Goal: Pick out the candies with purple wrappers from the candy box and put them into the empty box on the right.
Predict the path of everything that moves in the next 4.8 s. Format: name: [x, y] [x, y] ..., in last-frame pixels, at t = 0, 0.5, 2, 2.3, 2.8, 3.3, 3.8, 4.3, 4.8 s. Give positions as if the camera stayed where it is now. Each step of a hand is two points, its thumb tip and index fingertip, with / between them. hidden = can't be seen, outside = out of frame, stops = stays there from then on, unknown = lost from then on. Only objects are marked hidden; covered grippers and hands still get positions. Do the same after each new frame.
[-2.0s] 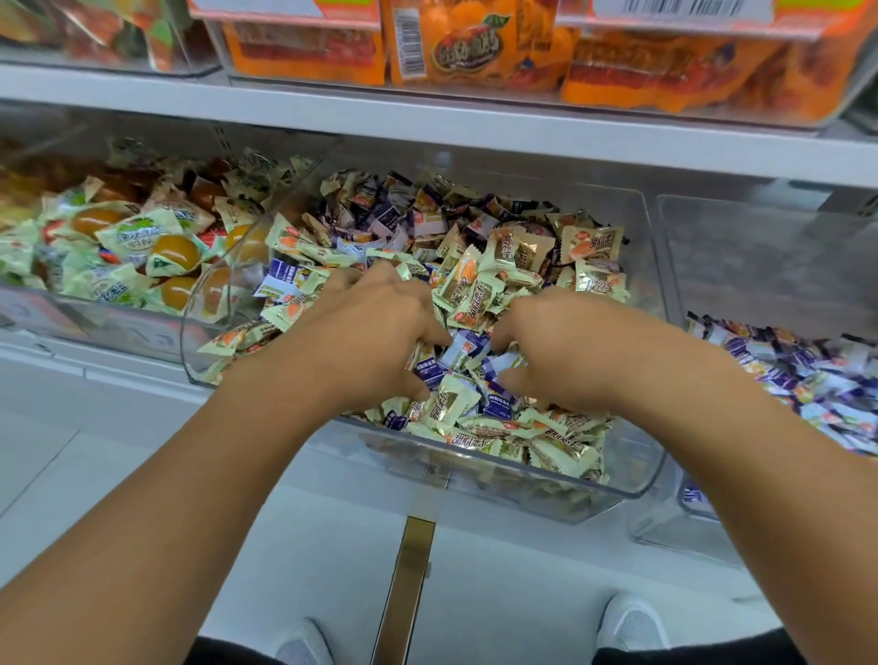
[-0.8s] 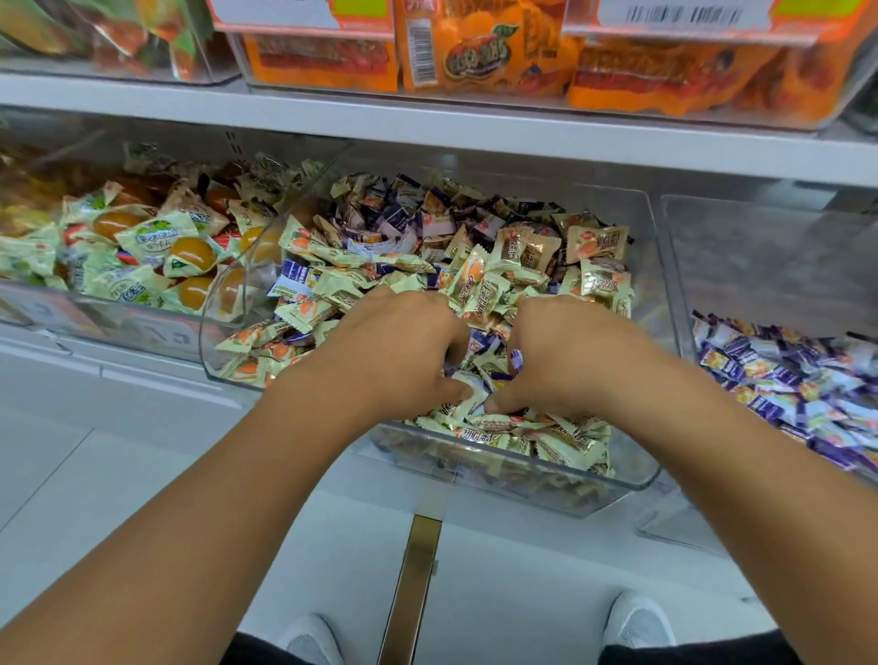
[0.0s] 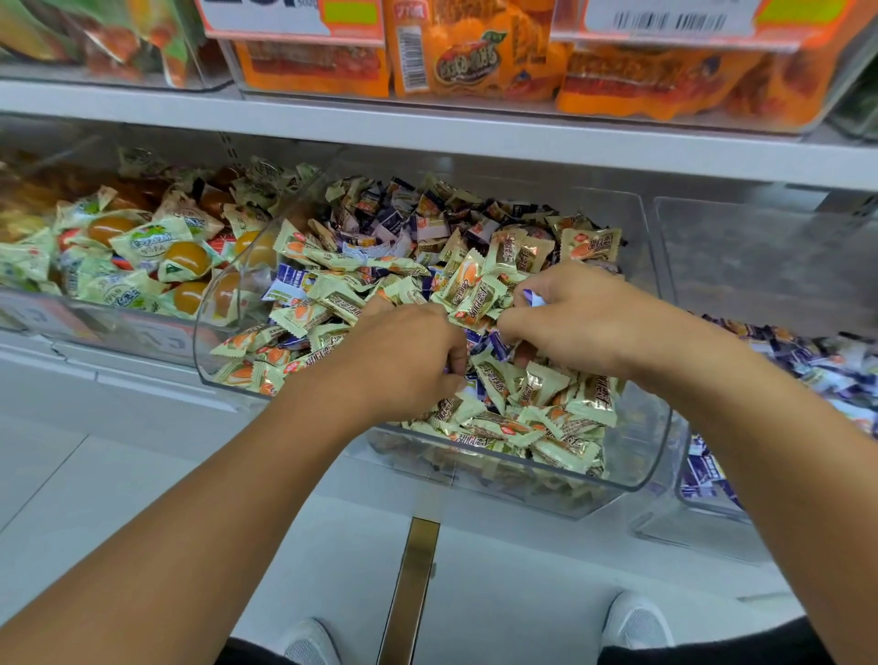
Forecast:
bunch of purple-wrapped candies: [532, 298] [558, 268] [470, 346] [489, 380] [516, 298] [545, 252] hidden hidden hidden
bunch of purple-wrapped candies: hidden [472, 320] hidden hidden hidden [393, 236] [406, 250] [419, 264] [430, 276]
left hand: [472, 368]/[465, 368] [489, 325]/[471, 327] [419, 350]/[430, 338] [446, 354]/[413, 349] [518, 358]/[479, 338] [434, 235]/[431, 237] [489, 360]/[489, 343] [496, 319]/[489, 291] [454, 289]/[440, 263]
right hand: [495, 322]/[526, 339] [509, 292]/[533, 321] [475, 357]/[457, 355] [487, 382]/[484, 374] [515, 297]/[541, 309] [510, 257]/[516, 254] [512, 248]/[517, 265] [536, 316]/[528, 301] [501, 342]/[510, 302]

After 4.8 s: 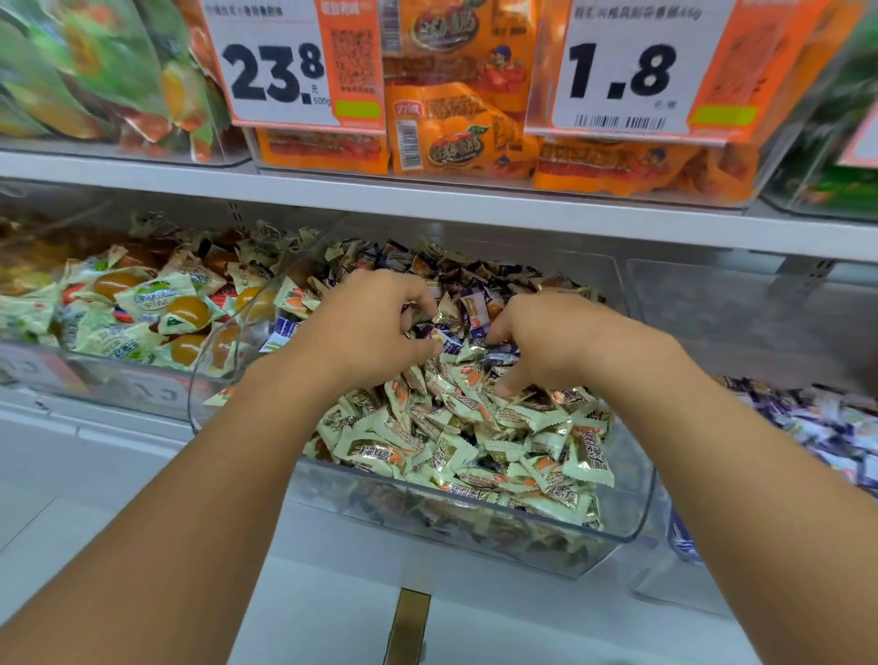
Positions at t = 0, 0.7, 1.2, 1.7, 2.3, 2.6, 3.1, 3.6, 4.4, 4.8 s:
bunch of purple-wrapped candies: hidden [506, 336] [780, 351] [855, 421] hidden hidden hidden hidden hidden hidden
bunch of purple-wrapped candies: [423, 329] [475, 328] [737, 344] hidden hidden hidden hidden hidden hidden hidden
left hand: [445, 341]/[432, 317] [451, 315]/[438, 326] [736, 338]/[728, 352] [786, 393]/[797, 312] [448, 348]/[412, 271] [445, 356]/[420, 278] [465, 379]/[426, 292] [489, 400]/[480, 323] [431, 319]/[412, 329] [497, 388]/[493, 343]
right hand: [491, 393]/[498, 354] [523, 329]/[535, 337] [793, 370]/[861, 422] [866, 300]/[806, 361] [507, 319]/[500, 258] [462, 281]/[469, 287] [435, 281]/[446, 321] [539, 348]/[513, 320] [493, 380]/[502, 362] [522, 349]/[541, 366]

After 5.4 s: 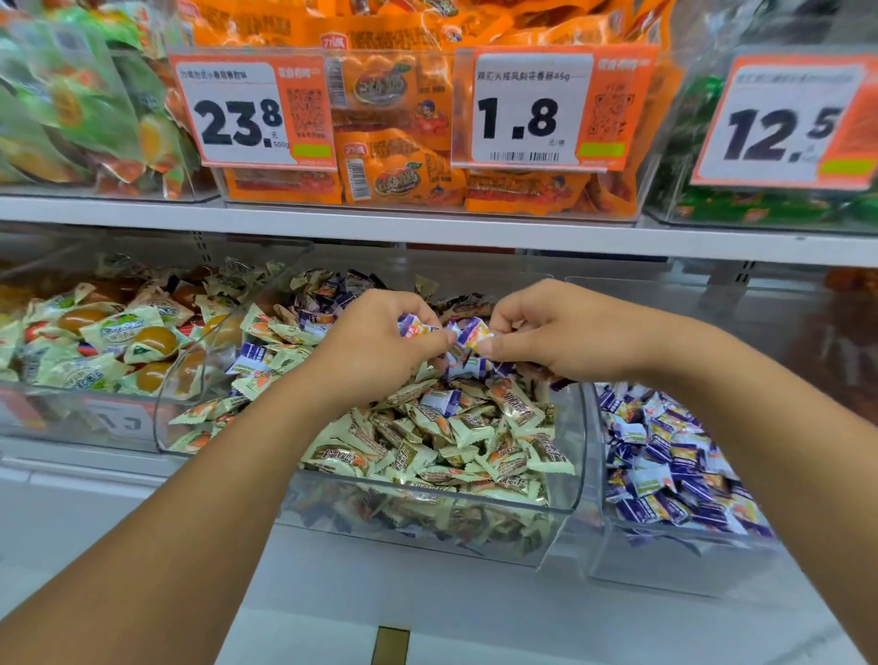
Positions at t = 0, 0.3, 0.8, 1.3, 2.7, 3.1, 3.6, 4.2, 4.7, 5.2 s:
bunch of purple-wrapped candies: [416, 328] [557, 315] [640, 336] hidden hidden hidden hidden hidden hidden hidden
bunch of purple-wrapped candies: [471, 336] [680, 354] [698, 352] hidden hidden hidden hidden hidden hidden hidden
bunch of purple-wrapped candies: hidden hidden hidden hidden [358, 326] [370, 329] [390, 335] [377, 317] hidden hidden
bunch of purple-wrapped candies: hidden hidden hidden hidden [417, 339] [409, 344] [428, 322] [439, 327] [449, 332] [455, 327]
left hand: [453, 327]/[441, 346] [569, 312]/[560, 326] [688, 353]/[664, 331] [510, 350]/[502, 332] [388, 356]/[371, 317] [389, 369]/[387, 330] [406, 340]/[402, 338] [364, 312]/[378, 306] [380, 330]/[398, 326] [394, 330]/[402, 333]
right hand: [473, 341]/[515, 355] [644, 334]/[652, 354] [685, 347]/[687, 365] [581, 326]/[571, 328] [439, 335]/[438, 339] [394, 365]/[421, 358] [415, 331]/[430, 345] [412, 372]/[430, 372] [438, 348]/[453, 348] [442, 345]/[447, 352]

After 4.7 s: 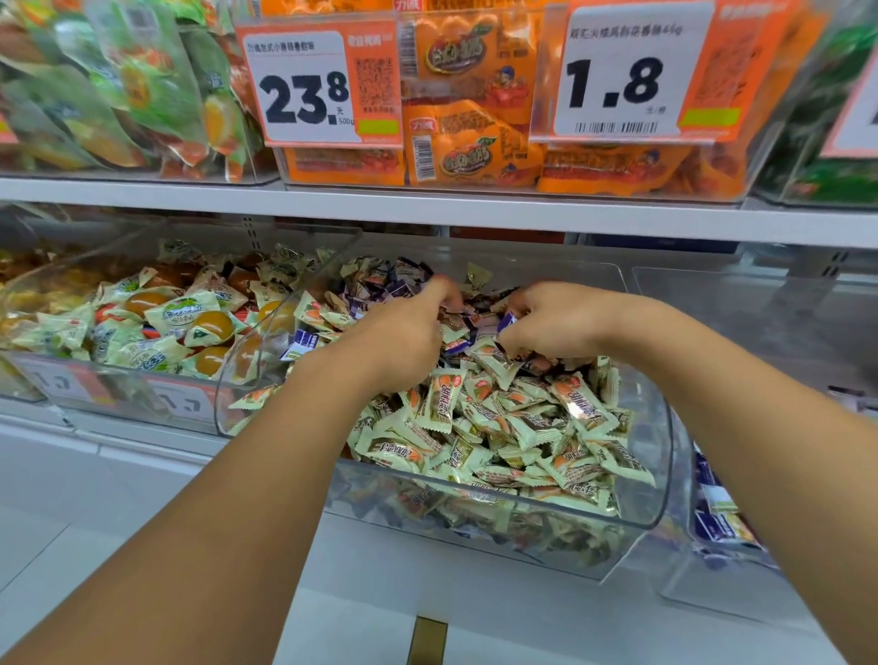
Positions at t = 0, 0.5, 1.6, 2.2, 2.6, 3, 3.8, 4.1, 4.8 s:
bunch of purple-wrapped candies: [508, 324] [514, 318] [820, 373] hidden hidden hidden hidden hidden hidden
bunch of purple-wrapped candies: [302, 344] [302, 344] [302, 344] [302, 344] [310, 344] hidden hidden hidden [344, 334]
left hand: [433, 320]/[451, 316] [447, 320]/[455, 323] [799, 365]/[830, 349] [523, 337]/[506, 329] [278, 347]/[288, 342] [318, 402]/[300, 353] [344, 412]/[331, 355] [337, 393]/[349, 356] [340, 349]/[329, 336]
right hand: [495, 341]/[510, 341] [498, 337]/[504, 345] [800, 349]/[775, 363] [576, 334]/[562, 346] [298, 384]/[279, 333] [396, 403]/[413, 401] [390, 378]/[389, 377] [456, 354]/[456, 373] [380, 370]/[375, 358]

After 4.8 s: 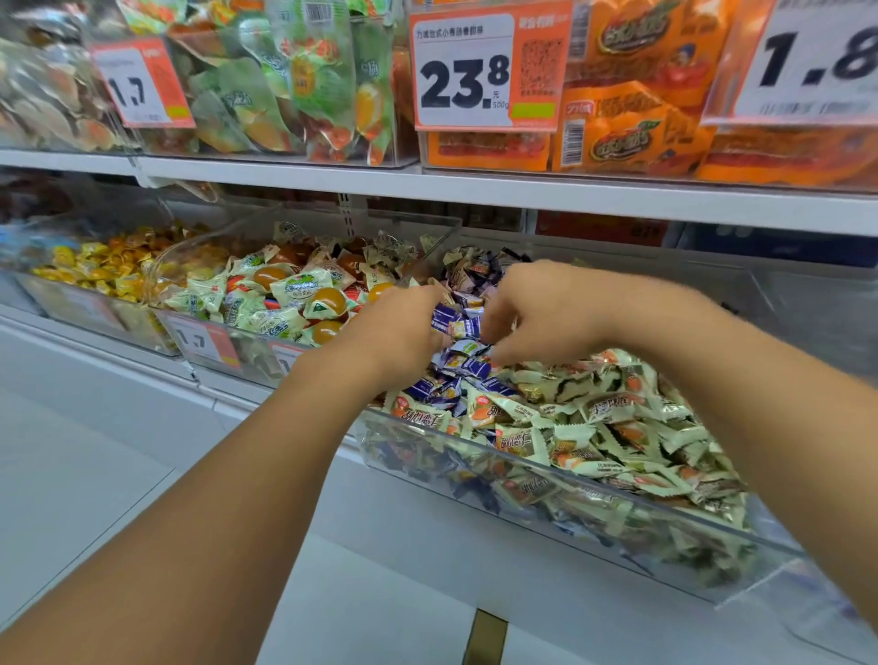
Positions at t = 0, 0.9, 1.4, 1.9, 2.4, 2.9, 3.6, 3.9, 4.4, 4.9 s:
bunch of purple-wrapped candies: [446, 319] [425, 322] [433, 339] [441, 356] [449, 372] [441, 300] outside outside hidden hidden
bunch of purple-wrapped candies: hidden [540, 331] [513, 332] [487, 332] [461, 333] [483, 317] outside outside hidden hidden
left hand: [448, 333]/[438, 319] [440, 282]/[446, 310] [459, 360]/[421, 365] [437, 361]/[407, 364] [465, 390]/[449, 373] [469, 318]/[445, 324] outside outside [515, 387]/[482, 342] [476, 366]/[428, 312]
right hand: [492, 355]/[484, 344] [461, 289]/[498, 310] [487, 336]/[526, 336] [451, 383]/[498, 378] [468, 351]/[500, 359] [489, 328]/[522, 343] outside outside [575, 361]/[546, 310] [448, 270]/[463, 307]

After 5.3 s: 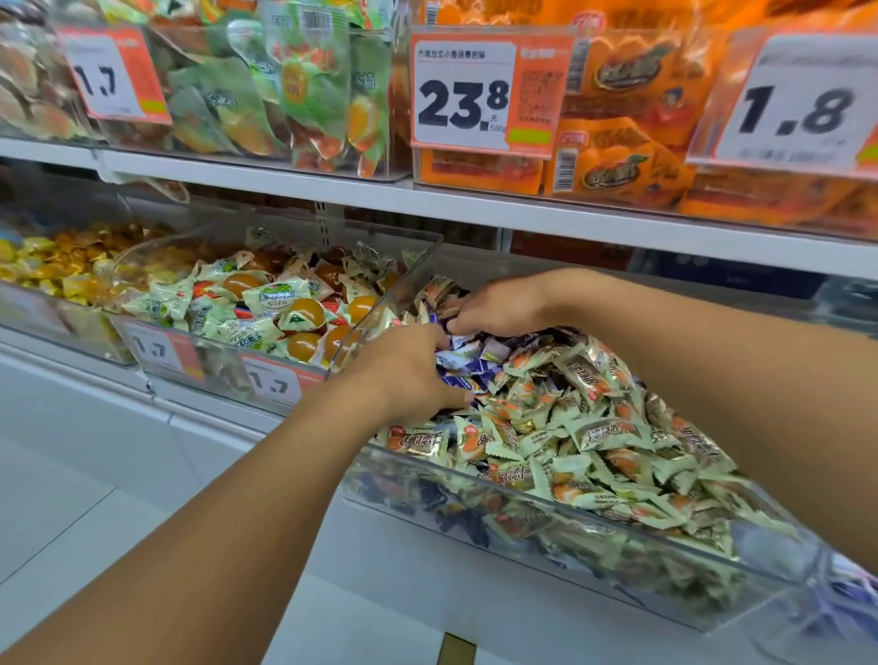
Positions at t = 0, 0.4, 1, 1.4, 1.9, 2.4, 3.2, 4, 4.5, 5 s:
bunch of purple-wrapped candies: hidden hidden [487, 343] [473, 317] [504, 348] [527, 377] outside hidden hidden hidden
bunch of purple-wrapped candies: hidden hidden hidden [622, 336] [627, 346] [633, 355] outside hidden hidden hidden
purple-wrapped candy: hidden hidden hidden hidden hidden hidden hidden [587, 339] [582, 316] [557, 333]
left hand: [478, 393]/[449, 340] [481, 357]/[440, 371] [517, 395]/[491, 340] [498, 346]/[484, 329] [561, 404]/[516, 345] [549, 395]/[519, 369] outside/[869, 406] [505, 374]/[503, 344] [495, 379]/[486, 362] [477, 339]/[468, 351]
right hand: [443, 326]/[457, 337] [536, 384]/[507, 328] [580, 393]/[568, 327] [634, 323]/[602, 327] [600, 404]/[669, 401] [628, 374]/[673, 379] outside [600, 370]/[593, 334] [569, 342]/[567, 343] [531, 359]/[550, 351]

